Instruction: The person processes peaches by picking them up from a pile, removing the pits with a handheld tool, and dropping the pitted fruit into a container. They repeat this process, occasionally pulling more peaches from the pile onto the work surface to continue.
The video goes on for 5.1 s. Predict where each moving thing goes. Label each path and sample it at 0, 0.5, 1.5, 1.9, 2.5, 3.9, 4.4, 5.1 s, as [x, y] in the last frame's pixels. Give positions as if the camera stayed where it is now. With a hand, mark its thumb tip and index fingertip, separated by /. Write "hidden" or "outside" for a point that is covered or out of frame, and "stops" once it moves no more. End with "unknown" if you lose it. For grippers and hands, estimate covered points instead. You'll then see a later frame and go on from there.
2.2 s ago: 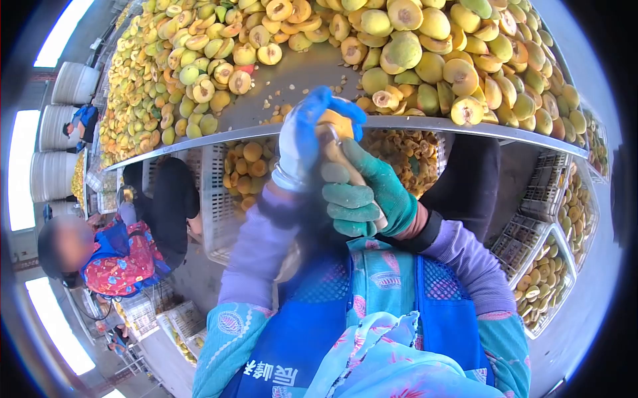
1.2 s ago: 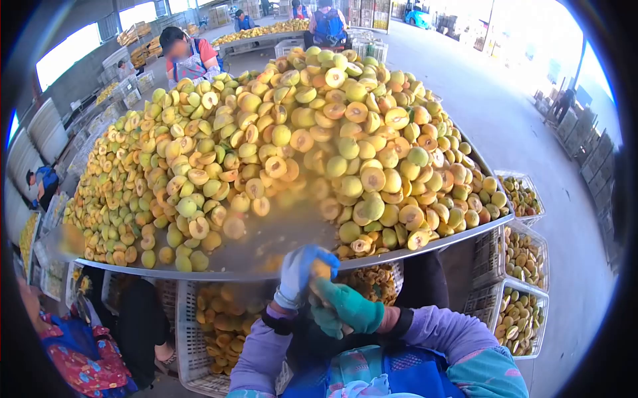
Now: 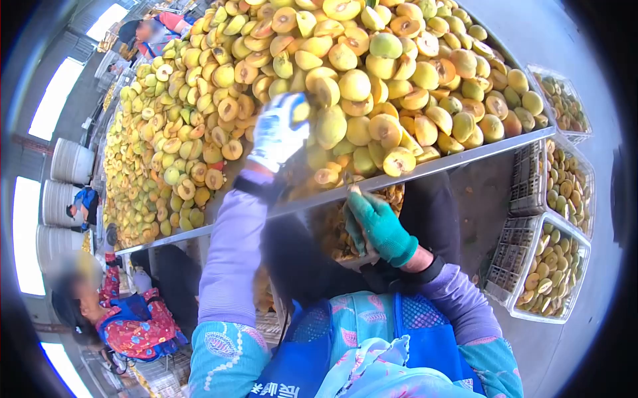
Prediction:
wooden-handled pitting tool: [363, 221] [302, 207] [303, 221] [322, 241] [334, 249] [306, 255] [320, 251] [282, 215]
yellow peach half: [301, 111] [283, 193] [302, 203] [311, 202] hidden hidden hidden hidden
yellow peach half: hidden hidden [237, 205] [237, 205] [237, 205] [298, 211] [245, 236] hidden
yellow-green peach half: hidden hidden [225, 207] [225, 207] [225, 207] [225, 207] [225, 207] [257, 214]
left hand: [300, 125]/[303, 100] [258, 181]/[293, 178] [307, 193]/[312, 187] [308, 177]/[329, 191] [228, 211]/[217, 218] [291, 192]/[306, 199] [244, 219]/[245, 217] [252, 195]/[267, 188]
right hand: [351, 193]/[345, 213] [291, 208]/[305, 206] [301, 221]/[298, 234] [312, 207]/[307, 236] [326, 226]/[324, 249] [296, 224]/[295, 252] [316, 227]/[315, 255] [279, 222]/[288, 224]

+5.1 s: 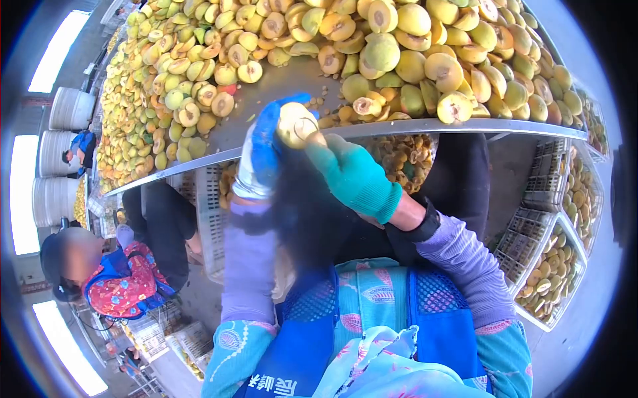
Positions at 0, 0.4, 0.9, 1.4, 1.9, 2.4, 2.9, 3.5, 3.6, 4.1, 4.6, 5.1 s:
wooden-handled pitting tool: [316, 140] [328, 150] [340, 165] [359, 205] [374, 195] [365, 183] [362, 181] [379, 188] [387, 187] [350, 145] [347, 150] [360, 179]
yellow-green peach half: [296, 124] [319, 140] [345, 156] [373, 153] [406, 145] [397, 129] [374, 131] hidden hidden hidden hidden hidden
yellow peach half: [367, 106] [367, 106] [367, 106] [367, 106] hidden hidden hidden [363, 89] [355, 86] [340, 127] [351, 134] [375, 125]
left hand: [280, 110]/[300, 105] [328, 132]/[328, 122] [335, 138]/[339, 126] [354, 127]/[357, 120] [386, 93]/[392, 114] [375, 88]/[382, 111] [344, 98]/[369, 112] [368, 93]/[344, 76] [360, 91]/[339, 67] [328, 109]/[339, 104] [338, 110]/[349, 105] [367, 102]/[372, 104]
right hand: [313, 147]/[320, 154] [325, 158]/[326, 160] [336, 171]/[328, 172] [353, 164]/[347, 197] [372, 138]/[358, 174] [363, 128]/[354, 165] [358, 135]/[352, 173] [374, 156]/[365, 185] [384, 154]/[374, 184] [346, 153]/[351, 158] [342, 156]/[343, 165] [364, 143]/[346, 174]

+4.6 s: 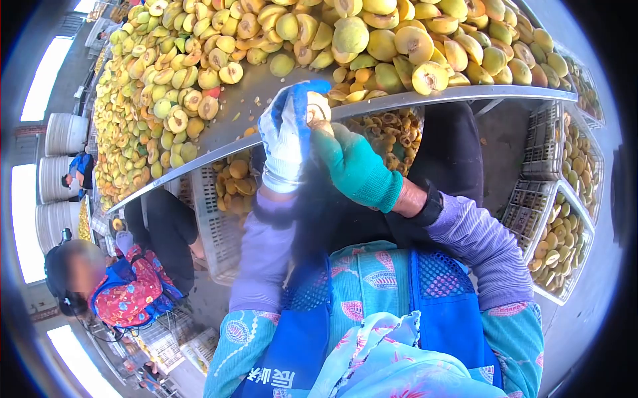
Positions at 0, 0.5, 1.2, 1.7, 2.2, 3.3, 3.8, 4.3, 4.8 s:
wooden-handled pitting tool: [322, 129] [336, 155] [354, 163] [347, 159] [331, 172] [340, 157] [313, 106] [311, 109] [322, 107]
yellow peach half: [316, 109] [338, 99] [349, 102] [345, 107] [321, 120] hidden hidden hidden hidden
yellow-green peach half: [282, 65] [282, 65] [282, 65] [282, 65] [282, 65] hidden [296, 95] [312, 96] [324, 95]
left hand: [302, 90]/[317, 86] [333, 79]/[341, 82] [345, 78]/[357, 86] [350, 84]/[360, 105] [322, 93]/[333, 113] [285, 60]/[269, 49] [289, 84]/[297, 70] [306, 77]/[313, 75] [337, 82]/[329, 71]
right hand: [316, 136]/[320, 145] [334, 118]/[323, 152] [346, 111]/[327, 148] [345, 117]/[331, 149] [318, 127]/[312, 164] [328, 122]/[326, 154] [308, 105]/[309, 126] [309, 112]/[303, 133] [325, 110]/[312, 128]

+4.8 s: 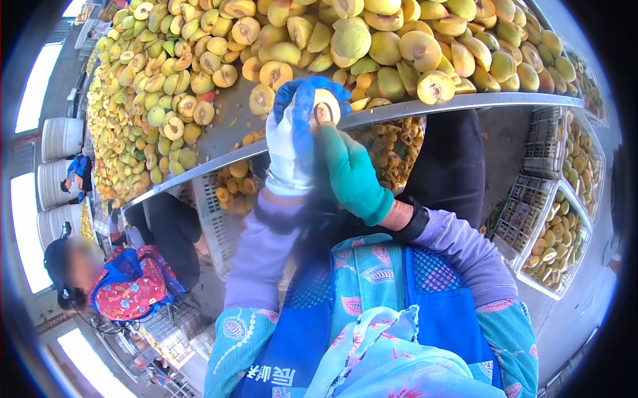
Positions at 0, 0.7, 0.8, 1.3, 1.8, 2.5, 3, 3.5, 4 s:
wooden-handled pitting tool: [322, 125] [342, 178] [345, 181] [345, 192] [323, 156] [311, 152] [320, 181] [338, 178] [345, 177]
yellow-green peach half: [324, 109] [334, 119] [338, 120] [267, 163] hidden hidden hidden hidden hidden
yellow peach half: [262, 99] [262, 99] [262, 99] [262, 99] [263, 111] [301, 134] [306, 129] [320, 118] [334, 122]
left hand: [338, 102]/[329, 88] [337, 89]/[353, 109] [347, 98]/[356, 110] [268, 140]/[277, 136] [274, 107]/[261, 95] [282, 112]/[301, 107] [289, 105]/[309, 108] [303, 91]/[330, 95] [341, 101]/[344, 107]
right hand: [326, 130]/[313, 145] [334, 128]/[327, 175] [337, 128]/[324, 171] [339, 148]/[347, 193] [313, 153]/[315, 171] [306, 158]/[310, 160] [305, 148]/[306, 175] [325, 132]/[329, 176] [329, 130]/[327, 172]

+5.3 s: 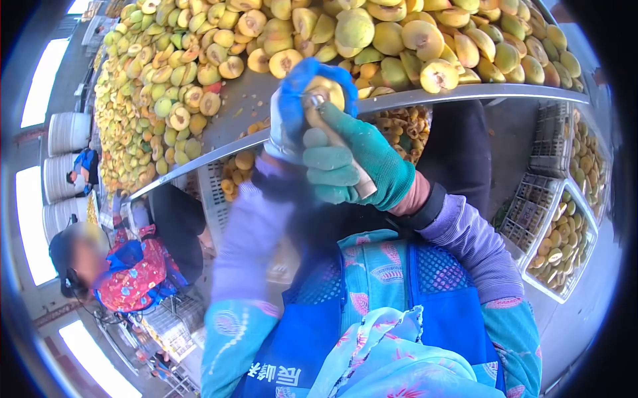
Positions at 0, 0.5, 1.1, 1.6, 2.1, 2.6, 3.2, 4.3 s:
wooden-handled pitting tool: [340, 147] [349, 173] [346, 112] [373, 125] [371, 152] [403, 197] [357, 213] [359, 145]
yellow peach half: [304, 82] [304, 82] [332, 92] [370, 97] [379, 108] [410, 121] [316, 131] hidden
left hand: [309, 74]/[336, 84] [298, 87]/[281, 83] [324, 75]/[335, 69] [354, 62]/[370, 72] [368, 60]/[386, 79] [405, 67]/[420, 92] [285, 113]/[299, 80] [297, 71]/[283, 56]
right hand: [327, 108]/[323, 142] [340, 142]/[340, 175] [341, 116]/[341, 131] [360, 113]/[343, 129] [373, 124]/[357, 181] [416, 134]/[387, 193] [337, 162]/[345, 218] [340, 120]/[344, 146]

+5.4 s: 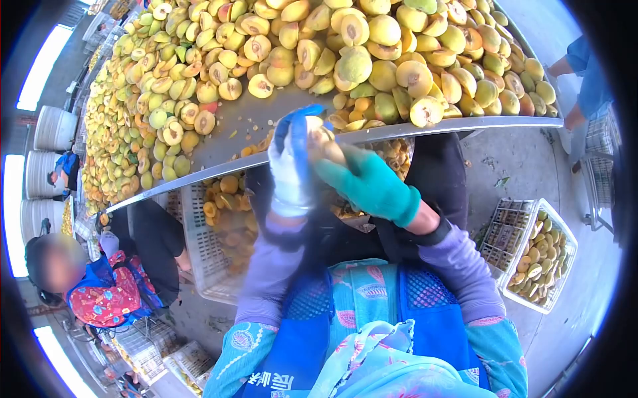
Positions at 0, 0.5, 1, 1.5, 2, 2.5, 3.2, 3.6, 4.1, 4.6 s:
wooden-handled pitting tool: [332, 154] [334, 149] [337, 189] [335, 195] [334, 183] [311, 144] [315, 150] [326, 153] [333, 205] [329, 202]
yellow peach half: [317, 134] [324, 131] [334, 135] [307, 142] hidden hidden hidden hidden hidden hidden
yellow peach half: [261, 87] [261, 87] [261, 87] [261, 87] [258, 80] [287, 132] [300, 138] [314, 134] [329, 140] hidden
left hand: [315, 128]/[314, 113] [325, 125]/[327, 113] [333, 123]/[343, 122] [293, 133]/[314, 133] [266, 83]/[246, 69] [270, 113]/[291, 99] [276, 115]/[308, 111] [305, 125]/[309, 104] [326, 110]/[345, 127] [214, 180]/[202, 173]
right hand: [322, 163]/[327, 162] [331, 154]/[331, 166] [328, 153]/[320, 183] [323, 159]/[329, 193] [323, 156]/[321, 185] [308, 150]/[319, 152] [312, 158]/[319, 160] [325, 155]/[319, 175] [325, 159]/[318, 194] [320, 179]/[321, 210]

